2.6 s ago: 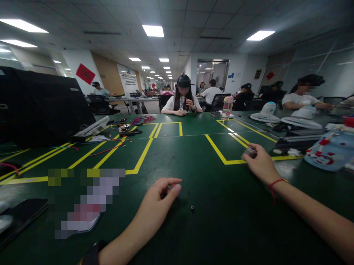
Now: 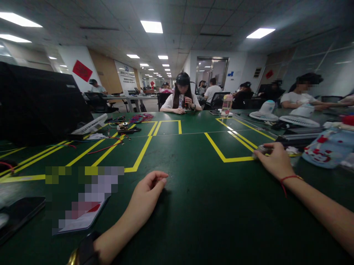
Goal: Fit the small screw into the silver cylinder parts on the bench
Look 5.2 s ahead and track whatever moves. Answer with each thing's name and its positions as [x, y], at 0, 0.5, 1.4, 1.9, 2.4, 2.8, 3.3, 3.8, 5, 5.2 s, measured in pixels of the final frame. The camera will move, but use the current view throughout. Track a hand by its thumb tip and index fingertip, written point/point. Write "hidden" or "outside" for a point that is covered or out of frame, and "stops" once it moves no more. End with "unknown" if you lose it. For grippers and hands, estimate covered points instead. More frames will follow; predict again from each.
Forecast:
silver metal cylinder: [259, 152] [193, 199] [213, 176] [271, 152] [268, 154] [268, 154] [268, 154] [268, 154] [196, 199] [195, 200]
small dark screw: [192, 206] [192, 206] [192, 206] [192, 206] hidden hidden hidden hidden [196, 195] [197, 193]
left hand: [166, 179]/[168, 177] [173, 181]/[175, 179] [191, 202]/[193, 192] [161, 171]/[164, 174] [163, 172]/[166, 177] [163, 173]/[166, 177] [163, 173]/[166, 178] [164, 172]/[167, 178] [188, 190]/[193, 184] [196, 192]/[200, 194]
right hand: [254, 150]/[263, 146] [196, 216]/[192, 196] [211, 180]/[213, 168] [261, 150]/[275, 143] [207, 176]/[204, 175] [271, 146]/[270, 146] [274, 147]/[274, 147] [272, 148]/[272, 148] [197, 215]/[197, 183] [195, 216]/[193, 192]

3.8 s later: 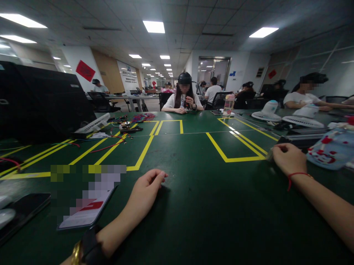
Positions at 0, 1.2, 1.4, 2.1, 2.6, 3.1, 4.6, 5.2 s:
silver metal cylinder: [270, 155] [197, 198] [197, 199] [244, 152] [258, 153] [272, 154] [272, 154] [231, 153]
small dark screw: hidden [198, 194] [199, 192] [194, 207] stops
left hand: [166, 171]/[169, 177] [190, 189]/[195, 183] [198, 191]/[202, 193] [182, 184]/[185, 180] [164, 171]/[165, 174] [164, 172]/[166, 176] [166, 174]/[168, 177] [167, 174]/[168, 178]
right hand: [274, 148]/[275, 148] [198, 214]/[199, 182] [197, 215]/[195, 191] [239, 154]/[247, 147] [243, 153]/[256, 140] [239, 148]/[237, 147] [273, 147]/[275, 147] [232, 157]/[235, 147]

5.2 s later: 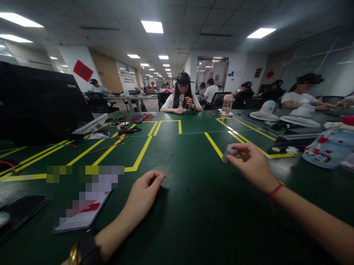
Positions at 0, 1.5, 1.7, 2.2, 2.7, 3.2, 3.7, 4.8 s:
silver metal cylinder: [229, 153] [258, 150] [268, 151] [266, 153] [266, 153] [266, 153] [266, 153] [196, 200]
small dark screw: [191, 207] [191, 207] [191, 207] hidden hidden hidden hidden [197, 196]
left hand: [165, 174]/[167, 178] [167, 173]/[171, 173] [159, 169]/[163, 171] [162, 172]/[165, 175] [163, 173]/[165, 174] [163, 173]/[165, 174] [164, 173]/[165, 175] [173, 182]/[178, 180]
right hand: [229, 157]/[233, 147] [251, 151]/[257, 144] [261, 151]/[269, 146] [199, 192]/[196, 195] [269, 145]/[268, 147] [268, 145]/[270, 147] [269, 146]/[272, 146] [201, 215]/[196, 194]

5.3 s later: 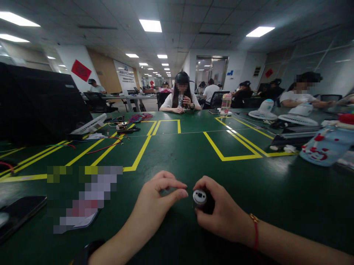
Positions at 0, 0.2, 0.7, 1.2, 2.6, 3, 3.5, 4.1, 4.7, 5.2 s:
silver metal cylinder: [199, 198] [204, 192] [261, 150] [261, 152] [261, 152] [261, 152] [238, 167] [191, 198] [199, 197] [220, 163]
small dark screw: [187, 190] [194, 205] [190, 206] [190, 206] hidden hidden hidden [191, 195] [187, 181] [191, 208]
left hand: [188, 191]/[188, 190] [194, 208]/[194, 203] [157, 168]/[160, 169] [157, 168]/[160, 171] [155, 167]/[160, 171] [155, 168]/[160, 171] [156, 168]/[160, 171] [160, 171]/[164, 173] [185, 185]/[189, 186] [176, 183]/[179, 180]
right hand: [202, 211]/[197, 196] [205, 198]/[204, 184] [254, 151]/[259, 146] [192, 215]/[188, 204] [265, 145]/[265, 146] [263, 145]/[264, 145] unknown

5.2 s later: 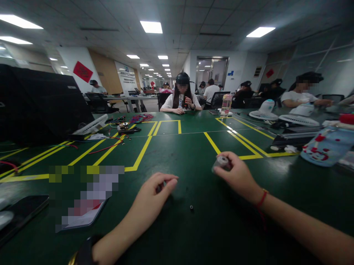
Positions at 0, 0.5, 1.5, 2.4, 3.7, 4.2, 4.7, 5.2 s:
silver metal cylinder: [220, 163] [237, 159] [263, 153] [263, 153] [194, 197] [217, 166] [263, 151] [263, 151]
small dark screw: [191, 208] [191, 208] hidden hidden [195, 193] [192, 206] [192, 206] hidden
left hand: [177, 183]/[179, 180] [157, 169]/[159, 170] [161, 171]/[163, 176] [161, 172]/[164, 176] [189, 186]/[192, 186] [188, 200]/[192, 194] [158, 169]/[161, 171] [158, 170]/[161, 171]
right hand: [219, 169]/[220, 160] [248, 151]/[259, 143] [266, 145]/[265, 146] [267, 146]/[267, 147] [198, 210]/[193, 189] [215, 171]/[219, 159] [251, 150]/[264, 141] [216, 167]/[214, 167]

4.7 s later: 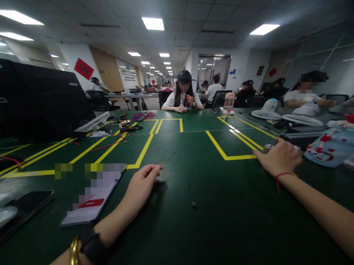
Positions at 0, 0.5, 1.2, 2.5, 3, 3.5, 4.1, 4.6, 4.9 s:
silver metal cylinder: [267, 149] [267, 149] [267, 149] [197, 194] [197, 198] [208, 193] [268, 150] stops
small dark screw: [194, 205] hidden hidden hidden [199, 191] [195, 203] [194, 205] hidden hidden
left hand: [160, 167]/[163, 168] [161, 167]/[163, 169] [162, 169]/[164, 170] [163, 171]/[165, 171] [199, 192]/[203, 192] [194, 205]/[197, 202] [157, 164]/[161, 163] [161, 167]/[164, 167] [163, 167]/[166, 168]
right hand: [254, 149]/[268, 141] [219, 166]/[216, 166] [270, 143]/[270, 145] [202, 202]/[200, 187] [198, 213]/[197, 187] [208, 202]/[206, 186] [261, 151]/[271, 145] [196, 206]/[192, 199] [257, 143]/[257, 142]

